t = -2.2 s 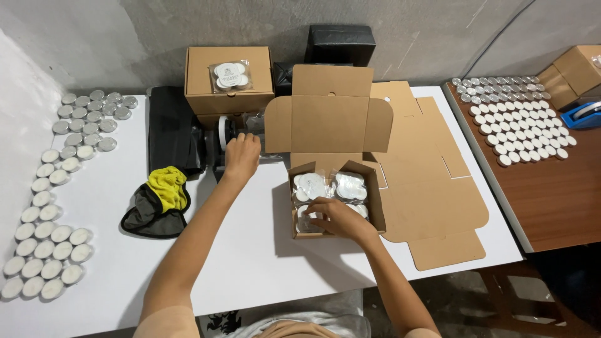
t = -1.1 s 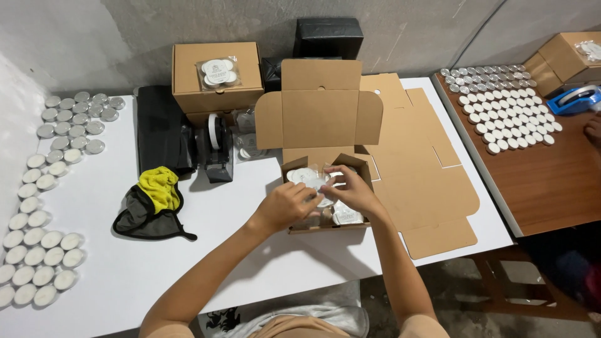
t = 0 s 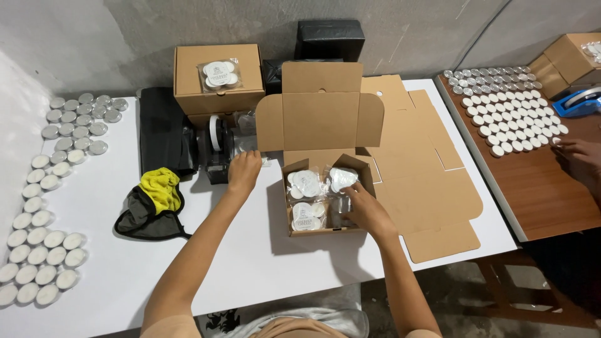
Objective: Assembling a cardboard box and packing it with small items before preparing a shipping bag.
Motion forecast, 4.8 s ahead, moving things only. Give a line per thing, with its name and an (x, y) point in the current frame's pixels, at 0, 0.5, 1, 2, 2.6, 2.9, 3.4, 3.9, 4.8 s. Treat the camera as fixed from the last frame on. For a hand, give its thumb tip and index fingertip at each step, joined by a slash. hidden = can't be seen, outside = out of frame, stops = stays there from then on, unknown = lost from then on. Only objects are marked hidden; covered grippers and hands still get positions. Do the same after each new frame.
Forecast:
brown cardboard mailer box: (328, 190) (328, 190) (328, 190) (327, 189) (318, 186) (308, 184) (305, 185) (304, 187) (305, 193)
bagged pack of tealights: (250, 150) (266, 191) (309, 211) (269, 211) stops
left hand: (248, 166)/(253, 163) (262, 209)/(262, 175) (308, 229)/(306, 191) (273, 172)/(267, 165) (276, 163)/(275, 155) (250, 168)/(258, 166) (259, 168)/(257, 156) (249, 170)/(254, 156) (255, 167)/(259, 168)
right hand: (346, 218)/(343, 194) (342, 210)/(339, 194) (360, 189)/(381, 173) (376, 163)/(368, 169) (355, 160)/(355, 155) (365, 152)/(354, 148) (345, 167)/(344, 147) (354, 166)/(344, 156) (330, 169)/(333, 163)

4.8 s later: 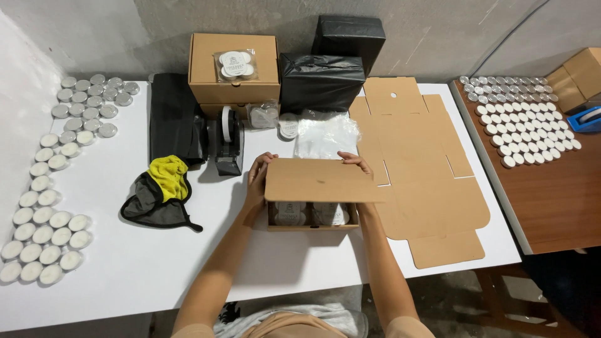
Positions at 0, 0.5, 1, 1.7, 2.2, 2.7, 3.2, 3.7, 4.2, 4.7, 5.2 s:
brown cardboard mailer box: (315, 192) (316, 198) (316, 197) (313, 194) (313, 194) (313, 193) (309, 194) (302, 194) (295, 194) (296, 202) (292, 204)
left hand: (266, 162)/(270, 163) (259, 256)/(271, 182) (279, 233)/(263, 183) (266, 218)/(266, 190) (266, 215)/(269, 196) (269, 213)/(267, 204) (268, 211)/(270, 215) (261, 212)/(255, 190) (275, 221)/(249, 187) (256, 208)/(253, 181) (243, 210)/(256, 200)
right hand: (342, 170)/(345, 164) (391, 257)/(359, 181) (347, 231)/(369, 182) (348, 217)/(368, 191) (362, 213)/(362, 201) (358, 215)/(358, 206) (347, 214)/(348, 217) (346, 210)/(342, 189) (339, 210)/(341, 185) (338, 202)/(342, 179) (336, 205)/(335, 199)

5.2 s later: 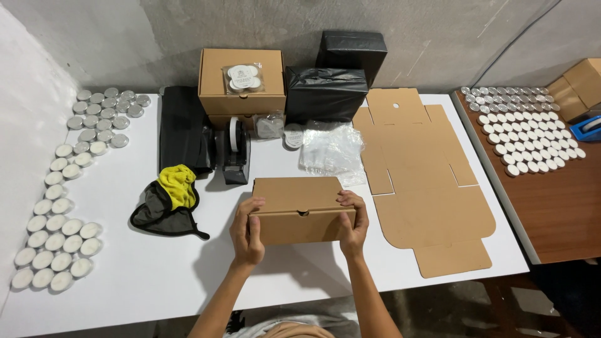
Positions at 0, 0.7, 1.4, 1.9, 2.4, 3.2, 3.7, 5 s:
yellow and grey cloth: (167, 202) (167, 202) (167, 202) (167, 202) (167, 202) (167, 202) (171, 201) (404, 176)
left hand: (252, 215)/(264, 206) (259, 211)/(255, 185) (260, 230)/(260, 220) (270, 232)/(257, 203) (271, 230)/(254, 195) (280, 240)/(257, 197) (177, 163)/(164, 152) (276, 218)/(261, 188)
right hand: (342, 211)/(341, 205) (331, 204)/(347, 178) (324, 227)/(335, 220) (335, 223)/(346, 194) (337, 223)/(343, 195) (341, 213)/(343, 192) (337, 211)/(339, 196) (385, 188)/(405, 168)

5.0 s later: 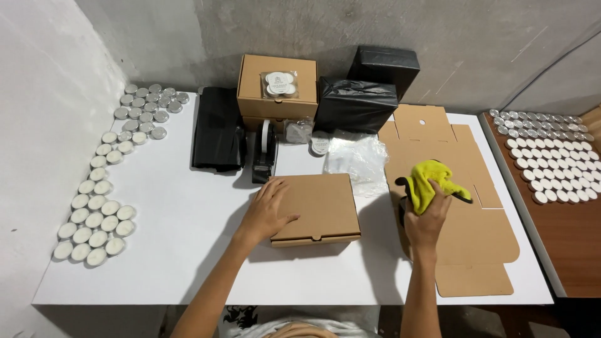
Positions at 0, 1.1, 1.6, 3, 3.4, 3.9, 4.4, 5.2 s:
brown cardboard mailer box: (315, 209) (308, 201) (316, 201) (316, 183) stops
yellow and grey cloth: (430, 188) (419, 206) stops
black plastic shipping bag: (217, 129) (217, 129) (218, 129) (189, 100) (172, 110) (172, 121) (162, 127) (268, 170)
left hand: (301, 216)/(289, 186) (220, 169)/(226, 154) (222, 170)/(227, 156) (171, 130)/(168, 123) (180, 146)/(173, 147) (174, 138)/(164, 136) (143, 122)/(132, 113) (319, 228)/(318, 210)
right hand: (409, 198)/(431, 179) (318, 241)/(342, 205) (313, 253)/(328, 219) (306, 228)/(309, 197) (260, 222)/(252, 199) (216, 170)/(194, 155) (223, 172)/(200, 161) (362, 164)/(350, 147)

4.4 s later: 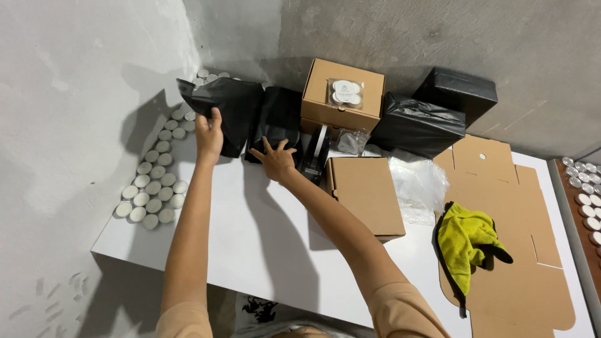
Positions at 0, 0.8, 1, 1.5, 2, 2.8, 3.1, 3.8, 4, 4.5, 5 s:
brown cardboard mailer box: (366, 198) (366, 198) (366, 198) (366, 198) (366, 198) (366, 198) (364, 199) (366, 203) (368, 206) (393, 227) (418, 241)
black plastic shipping bag: (226, 113) (323, 174) (342, 190) (363, 209) (358, 219) (271, 205) (281, 235) (281, 246) (276, 243) (287, 238) (295, 247)
left hand: (215, 106)/(206, 95) (363, 242)/(365, 224) (370, 270)/(367, 249) (390, 282)/(392, 221) (316, 198)/(319, 195) (290, 152)/(286, 148) (323, 190)/(324, 187) (320, 204)/(331, 196) (316, 202)/(335, 196) (329, 200)/(332, 200) (335, 257)/(339, 232)
right hand: (272, 165)/(253, 151) (424, 188)/(408, 167) (393, 218)/(400, 203) (386, 247)/(394, 209) (390, 242)/(435, 200) (383, 229)/(417, 221) (380, 222)/(395, 221) (388, 224)/(398, 221) (388, 226)/(395, 217) (434, 261)/(432, 240) (458, 273)/(461, 255)

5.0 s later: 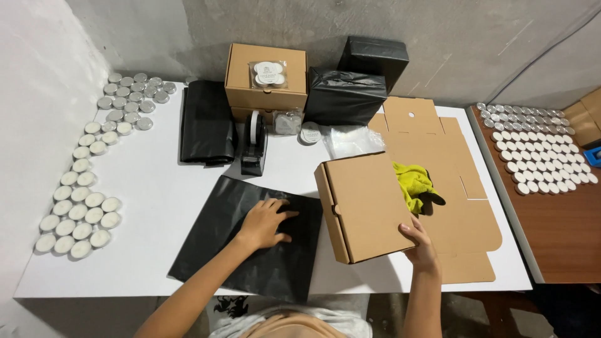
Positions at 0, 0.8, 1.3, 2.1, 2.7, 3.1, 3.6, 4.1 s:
brown cardboard mailer box: (366, 207) (374, 211) (376, 209) (378, 209) (381, 209) (381, 206) (380, 206) (373, 212)
black plastic shipping bag: (250, 239) (259, 234) (258, 233) (276, 215) (289, 213) (217, 196) (226, 220) (229, 230)
left hand: (291, 240)/(291, 215) (294, 217)/(299, 206) (298, 215)/(299, 205) (292, 172)/(295, 169) (265, 208)/(267, 198) (188, 218)/(178, 201) (300, 241)/(309, 227) (284, 230)/(301, 220)
right hand: (404, 227)/(405, 210) (411, 233)/(410, 216) (413, 236)/(412, 221) (412, 234)/(407, 218) (417, 237)/(412, 223) (413, 232)/(408, 224) (412, 230)/(412, 220) (410, 234)/(408, 219)

